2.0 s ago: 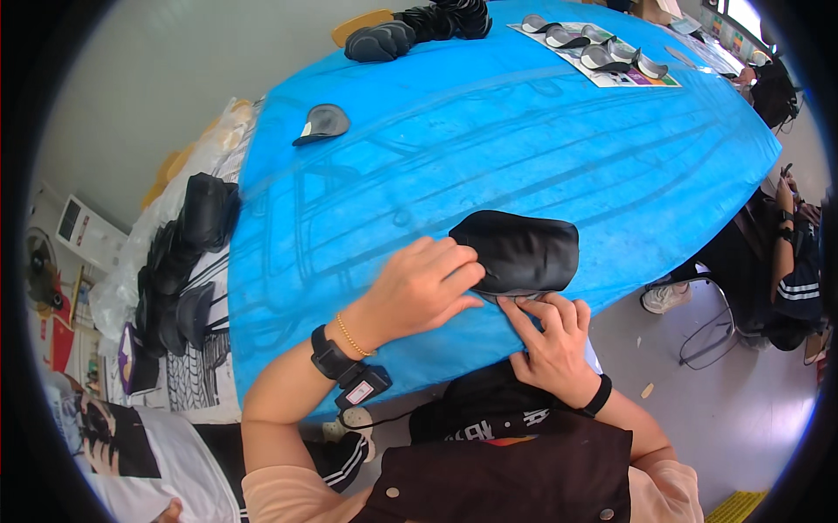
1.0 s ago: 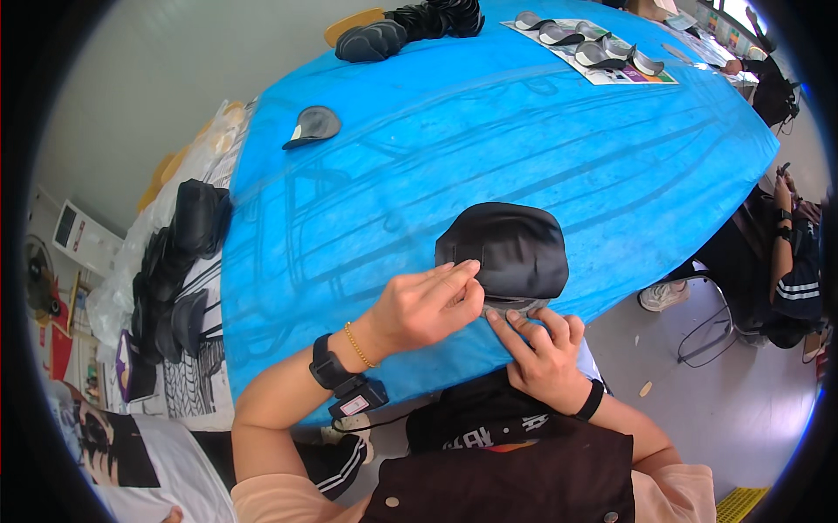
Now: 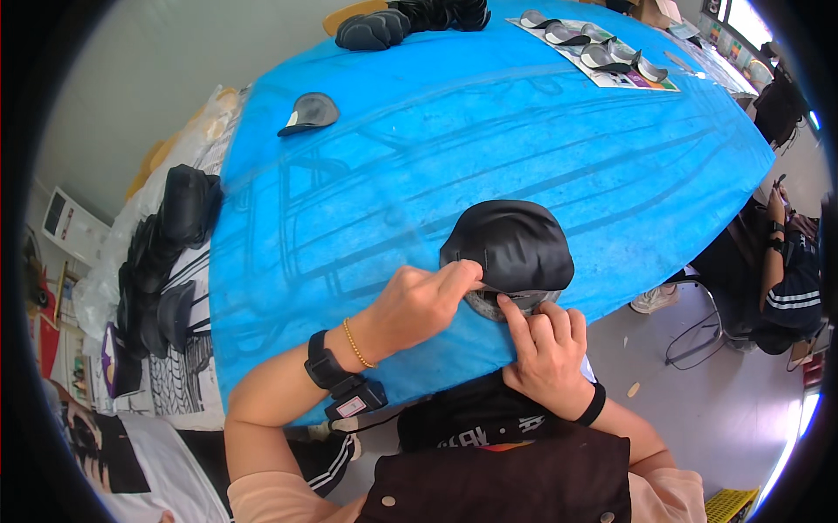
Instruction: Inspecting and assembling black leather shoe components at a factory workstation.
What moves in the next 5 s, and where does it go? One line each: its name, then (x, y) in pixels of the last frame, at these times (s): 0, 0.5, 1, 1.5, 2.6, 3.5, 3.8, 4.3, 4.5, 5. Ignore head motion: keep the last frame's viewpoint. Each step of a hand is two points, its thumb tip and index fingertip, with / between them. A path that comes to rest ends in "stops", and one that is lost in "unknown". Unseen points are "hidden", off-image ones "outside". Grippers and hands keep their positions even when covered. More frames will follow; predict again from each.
black leather shoe heel piece with grey edge: (508, 258) (507, 258) (511, 267) (505, 261) (506, 274) (511, 287) (508, 296) (505, 302) (507, 308) (525, 273)
left hand: (474, 284)/(471, 276) (473, 288)/(468, 273) (476, 312)/(480, 291) (472, 292)/(473, 283) (467, 314)/(467, 304) (506, 337)/(535, 320) (501, 343)/(525, 336) (501, 380)/(529, 340) (497, 387)/(519, 347) (448, 258)/(456, 263)
right hand: (519, 348)/(502, 297) (518, 348)/(505, 299) (518, 353)/(504, 314) (520, 352)/(501, 314) (530, 283)/(533, 245) (542, 307)/(538, 286) (547, 309)/(542, 294) (544, 320)/(548, 300) (548, 317)/(549, 298) (547, 310)/(562, 306)

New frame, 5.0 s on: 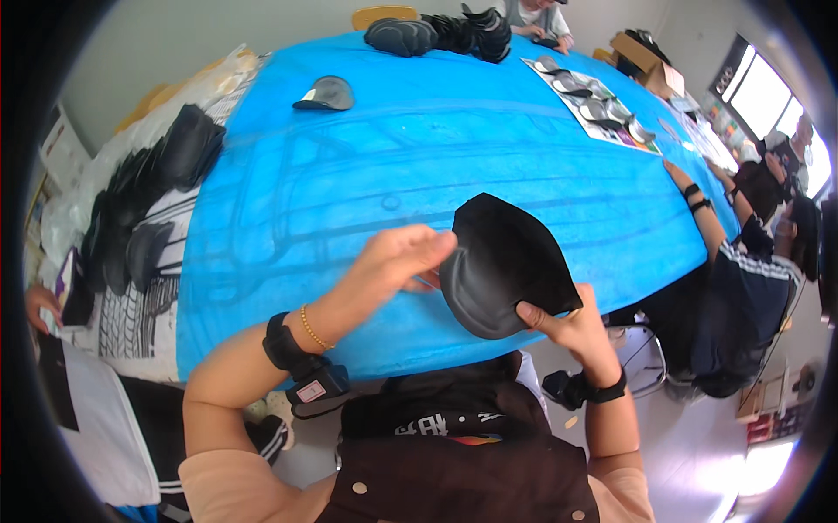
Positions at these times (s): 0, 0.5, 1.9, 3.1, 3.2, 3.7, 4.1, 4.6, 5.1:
black leather shoe heel piece with grey edge: (504, 267) (494, 273) (489, 249) (491, 276) (490, 282) (475, 303) (480, 320) (507, 317) (489, 313)
left hand: (444, 237)/(444, 248) (453, 259)/(454, 283) (456, 257)/(417, 288) (445, 266)/(447, 237) (448, 272)/(453, 240) (448, 275)/(407, 273) (456, 316)/(459, 282) (452, 312)/(468, 300) (466, 342)/(476, 332)
right hand: (516, 306)/(528, 307) (503, 298)/(510, 292) (502, 287)/(510, 267) (543, 281)/(513, 258) (538, 268)/(512, 260) (537, 276)/(518, 259) (526, 303)/(509, 290) (536, 311)/(515, 277) (495, 308)/(478, 278)

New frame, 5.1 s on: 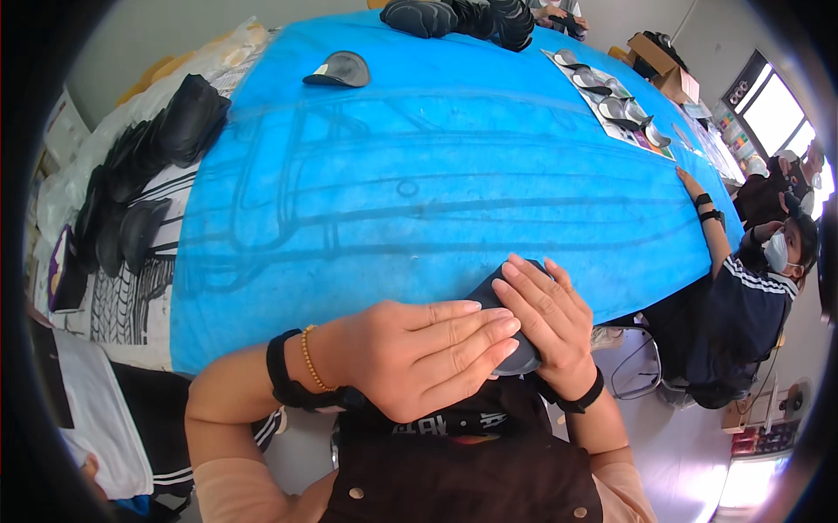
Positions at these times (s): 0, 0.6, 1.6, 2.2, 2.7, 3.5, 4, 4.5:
black leather shoe heel piece with grey edge: (508, 319) (522, 327) (508, 265) (490, 250) (477, 254) (419, 211) (404, 226) (385, 191)
left hand: (485, 350)/(496, 340) (493, 340)/(520, 313) (485, 280)/(503, 222) (471, 249)/(479, 197) (442, 222)/(446, 182) (402, 186)/(393, 167) (387, 195)/(376, 174) (390, 201)/(388, 165)
right hand: (512, 313)/(497, 281) (536, 311)/(530, 289) (515, 267)/(505, 221) (494, 247)/(493, 202) (460, 232)/(453, 200) (418, 181)/(409, 171) (404, 196)/(393, 180) (416, 207)/(403, 169)

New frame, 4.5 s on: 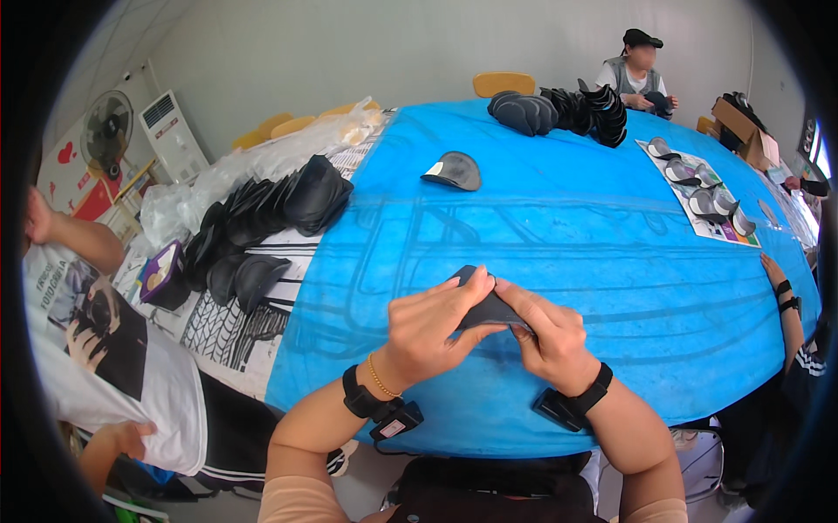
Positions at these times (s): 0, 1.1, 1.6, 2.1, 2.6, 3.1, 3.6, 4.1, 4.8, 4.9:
black leather shoe heel piece with grey edge: (487, 305) (449, 337) (476, 285) (479, 289) (489, 281) (503, 272) (476, 286) (476, 287) (498, 270) (495, 270)
left hand: (490, 314)/(491, 287) (443, 270)/(462, 250) (452, 259)/(451, 259) (454, 269)/(445, 279) (474, 282)/(468, 270) (474, 286)/(455, 287) (449, 259)/(434, 274) (447, 269)/(423, 284) (460, 269)/(450, 281) (455, 268)/(446, 283)
right hand: (512, 318)/(503, 287) (492, 323)/(464, 326) (520, 289)/(510, 284) (515, 294)/(512, 284) (527, 285)/(526, 274) (539, 272)/(538, 262) (522, 288)/(518, 282) (517, 286)/(509, 282) (529, 284)/(539, 262) (527, 286)/(534, 263)

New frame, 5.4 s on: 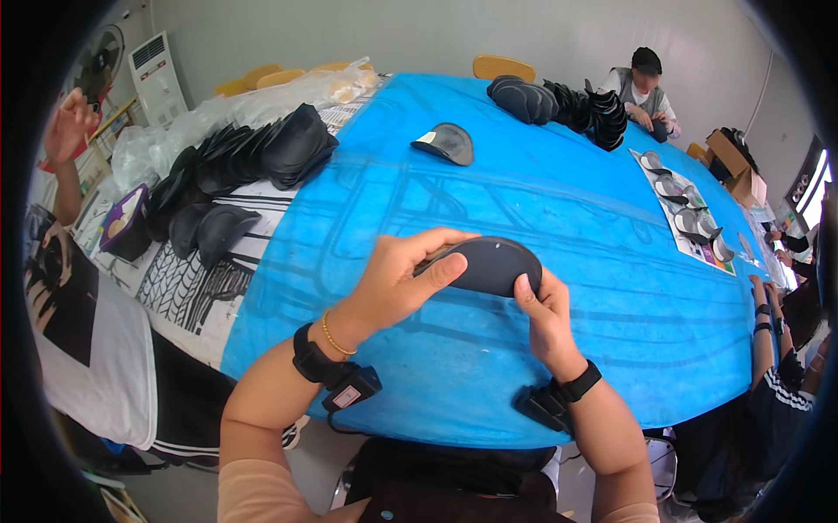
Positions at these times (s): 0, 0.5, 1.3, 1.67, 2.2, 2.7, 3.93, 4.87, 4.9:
black leather shoe heel piece with grey edge: (488, 267) (490, 271) (490, 301) (492, 295) (486, 292) (504, 287) (495, 278) (457, 274) (456, 275)
left hand: (471, 264)/(470, 252) (477, 267)/(477, 259) (486, 295)/(473, 309) (494, 304)/(485, 325) (498, 305)/(486, 325) (500, 316)/(509, 301) (472, 256)/(476, 253) (443, 212)/(417, 249) (441, 213)/(417, 249)
right hand: (518, 272)/(501, 251) (514, 274)/(497, 261) (499, 291)/(522, 314) (499, 296)/(527, 342) (498, 308)/(504, 346) (519, 290)/(489, 319) (515, 286)/(504, 288) (484, 316)/(486, 297) (485, 316)/(488, 301)

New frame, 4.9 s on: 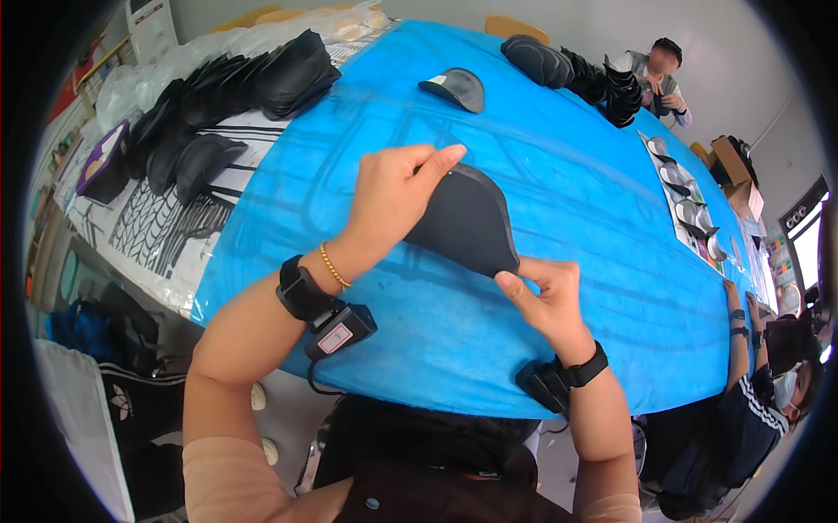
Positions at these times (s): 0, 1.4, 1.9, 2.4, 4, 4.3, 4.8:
black leather shoe heel piece with grey edge: (465, 222) (478, 213) (469, 222) (455, 220) (493, 195) (493, 207) (510, 219)
left hand: (457, 153)/(423, 190) (447, 141)/(451, 172) (455, 143)/(422, 186) (402, 102)/(418, 169) (468, 161)/(452, 188) (481, 201)/(463, 204) (479, 274)/(495, 270)
right hand: (492, 271)/(495, 255) (493, 278)/(489, 273) (504, 261)/(472, 259) (510, 257)/(472, 260) (560, 228)/(528, 241) (533, 235)/(488, 247) (541, 229)/(516, 217)

